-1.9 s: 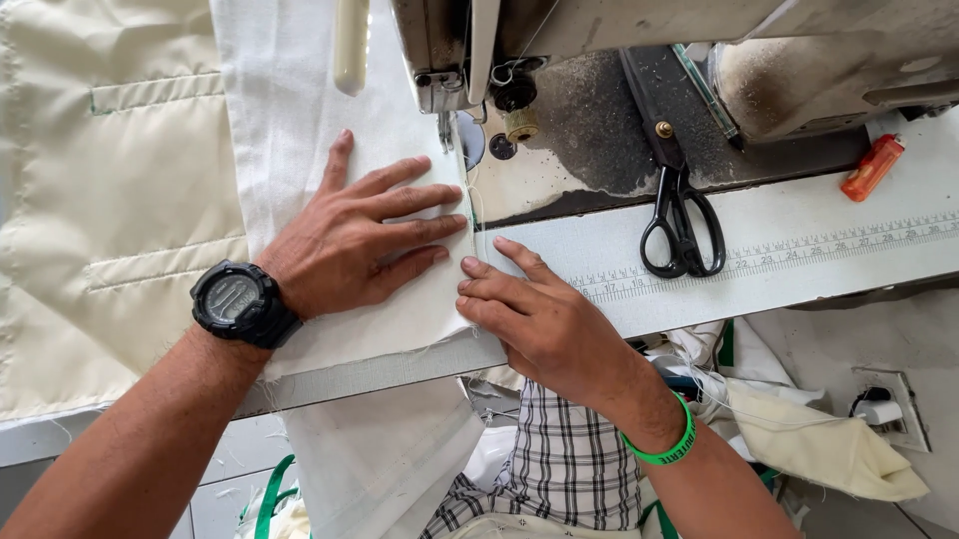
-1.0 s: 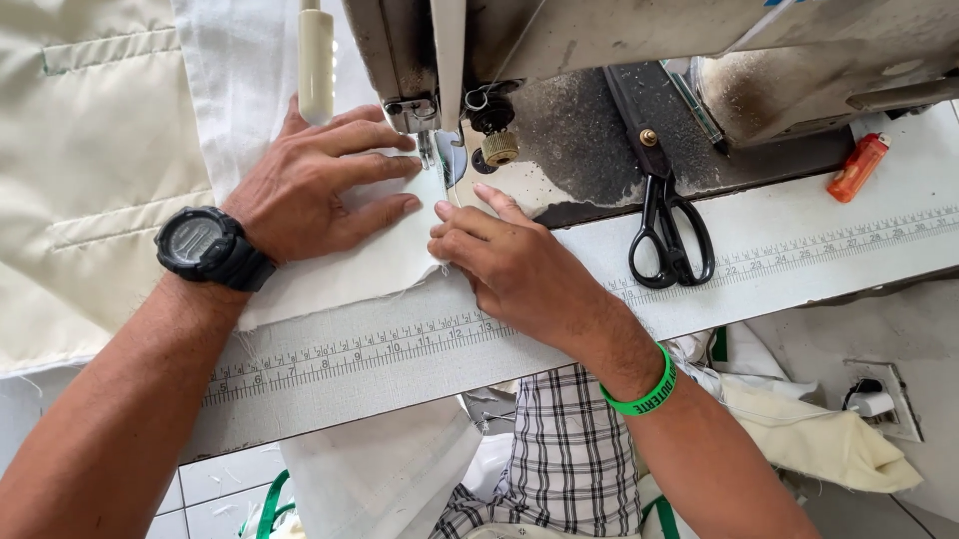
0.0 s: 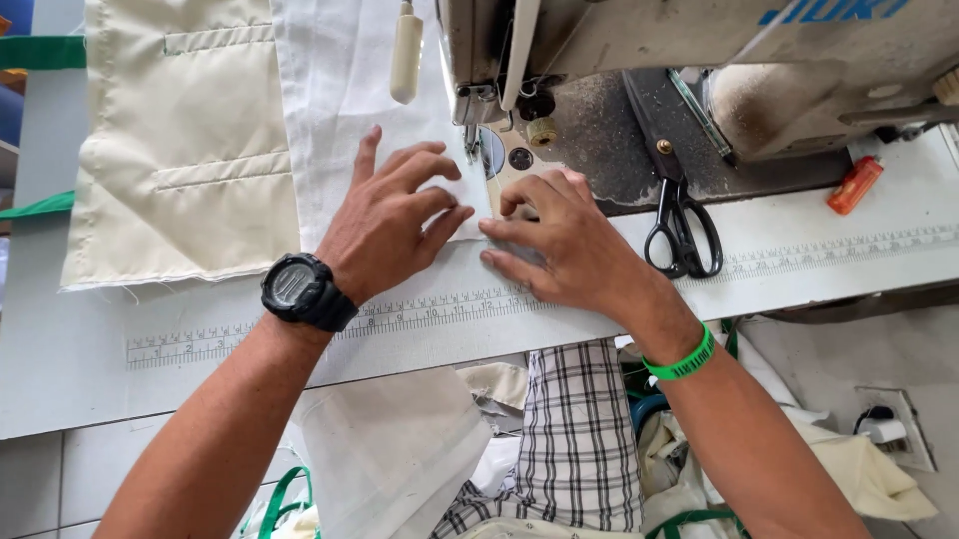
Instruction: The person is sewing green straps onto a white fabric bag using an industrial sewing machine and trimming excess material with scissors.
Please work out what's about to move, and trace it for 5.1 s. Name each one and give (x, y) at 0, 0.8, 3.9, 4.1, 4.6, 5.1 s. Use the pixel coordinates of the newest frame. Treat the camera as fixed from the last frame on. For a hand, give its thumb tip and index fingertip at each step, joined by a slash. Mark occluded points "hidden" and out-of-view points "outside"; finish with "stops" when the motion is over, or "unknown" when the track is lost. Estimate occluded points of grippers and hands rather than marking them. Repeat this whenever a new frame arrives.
cream and white bag panel with green strap: (277, 120) (278, 115) (207, 262) (318, 361) stops
left hand: (469, 219)/(457, 212) (464, 208)/(463, 184) (393, 209)/(386, 194) (434, 296)/(405, 240) (479, 326)/(475, 323) (498, 301)/(473, 297)
right hand: (486, 249)/(488, 230) (484, 238)/(480, 210) (837, 386)/(779, 375) (560, 444)/(557, 394) (508, 413)/(520, 426) (513, 348)/(516, 324)

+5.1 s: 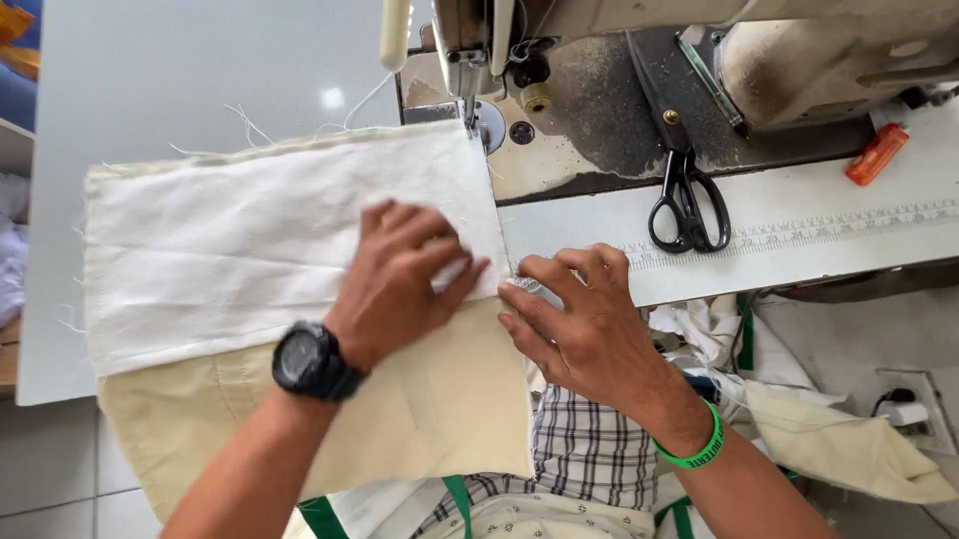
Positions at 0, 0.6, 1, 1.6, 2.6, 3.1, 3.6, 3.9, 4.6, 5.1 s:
cream and white bag panel with green strap: (307, 322) (293, 300) (285, 265) (281, 222) (272, 172) (276, 151) (282, 140) (285, 138) (283, 156) (278, 162)
left hand: (488, 265)/(463, 261) (477, 272)/(472, 205) (468, 236)/(464, 173) (458, 176)/(456, 109) (471, 187)/(462, 163) (484, 195)/(465, 137) (484, 195)/(468, 129) (485, 190)/(466, 124) (482, 209)/(466, 126) (485, 188)/(458, 91)
right hand: (503, 312)/(505, 288) (491, 313)/(496, 283) (477, 282)/(487, 246) (470, 234)/(474, 185) (464, 264)/(474, 221) (667, 169)/(689, 136) (767, 117)/(864, 86) (756, 121)/(850, 86) unknown

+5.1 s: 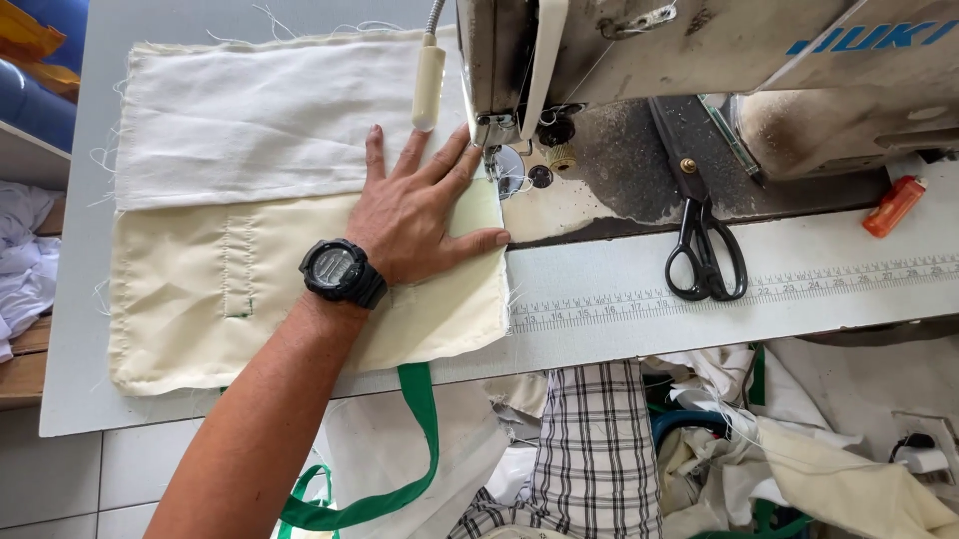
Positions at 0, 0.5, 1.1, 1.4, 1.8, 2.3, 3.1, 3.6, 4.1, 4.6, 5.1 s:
cream and white bag panel with green strap: (307, 207) (168, 285) (240, 477) (242, 464) (243, 457) (247, 464) (164, 323) (178, 333) (185, 325) stops
black tailor's scissors: (695, 201) (695, 201) (711, 228) (615, 407) (519, 401) (573, 355) (630, 362) (655, 399) (595, 421) (561, 389) (505, 366)
left hand: (507, 235)/(482, 138) (353, 194)/(278, 129) (391, 359)/(311, 280) (391, 353)/(294, 289) (391, 350)/(291, 290) (397, 357)/(291, 286) (288, 213)/(196, 159) (436, 332)/(385, 289) (431, 337)/(391, 324) (431, 339)/(384, 335) (433, 341)/(384, 337)

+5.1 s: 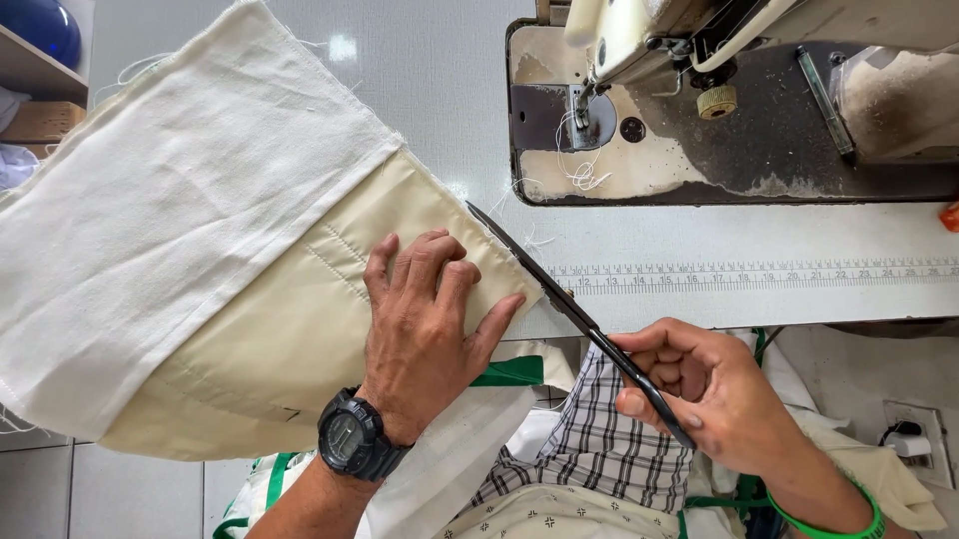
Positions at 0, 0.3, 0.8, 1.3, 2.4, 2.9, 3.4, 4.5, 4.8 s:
cream and white bag panel with green strap: (255, 247) (250, 249) (179, 193) (233, 273) (261, 281) (238, 206) (286, 247) (316, 255) (333, 264)
black tailor's scissors: (587, 326) (632, 300) (728, 316) (729, 331) (673, 367) (711, 361) (698, 379) (654, 393) (676, 378)
left hand: (522, 294)/(471, 284) (503, 310)/(476, 270) (263, 52)/(193, 23) (303, 178)/(243, 106) (412, 174)/(427, 122) (391, 137)/(347, 60) (501, 205)/(470, 106) (530, 287)/(477, 176) (537, 307)/(478, 195)
right hand: (619, 400)/(610, 358) (655, 371)/(652, 327) (757, 396)/(756, 352) (764, 420)/(762, 360) (696, 460)/(699, 379) (744, 472)/(748, 383) (732, 474)/(728, 394) (681, 494)/(679, 407) (717, 485)/(707, 398)

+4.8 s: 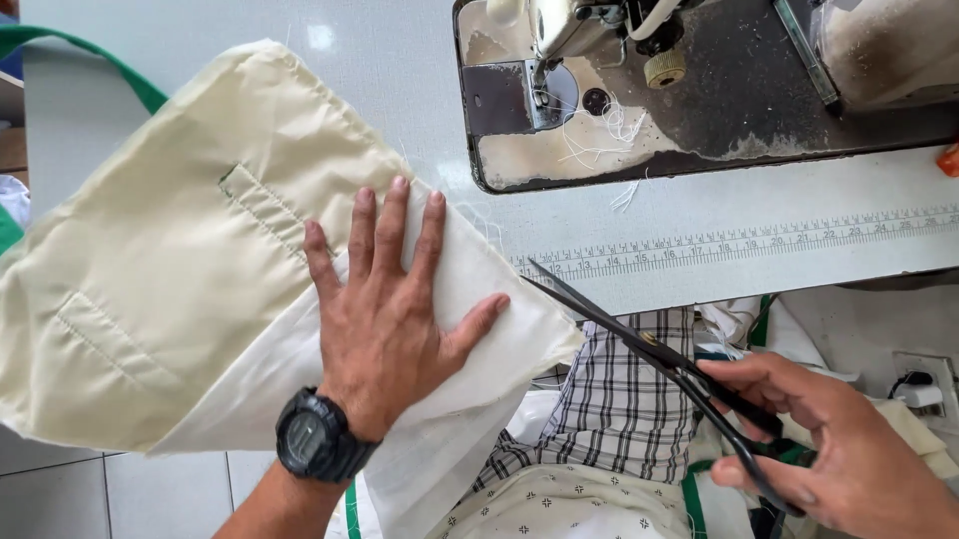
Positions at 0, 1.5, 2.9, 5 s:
cream and white bag panel with green strap: (285, 277) (281, 277) (271, 276) outside
black tailor's scissors: (659, 356) (590, 331) (534, 268) hidden
left hand: (504, 299)/(433, 189) (516, 301)/(404, 199) (516, 302)/(404, 200) outside
right hand: (703, 462)/(692, 374) (623, 430)/(616, 357) (555, 336)/(555, 295) unknown

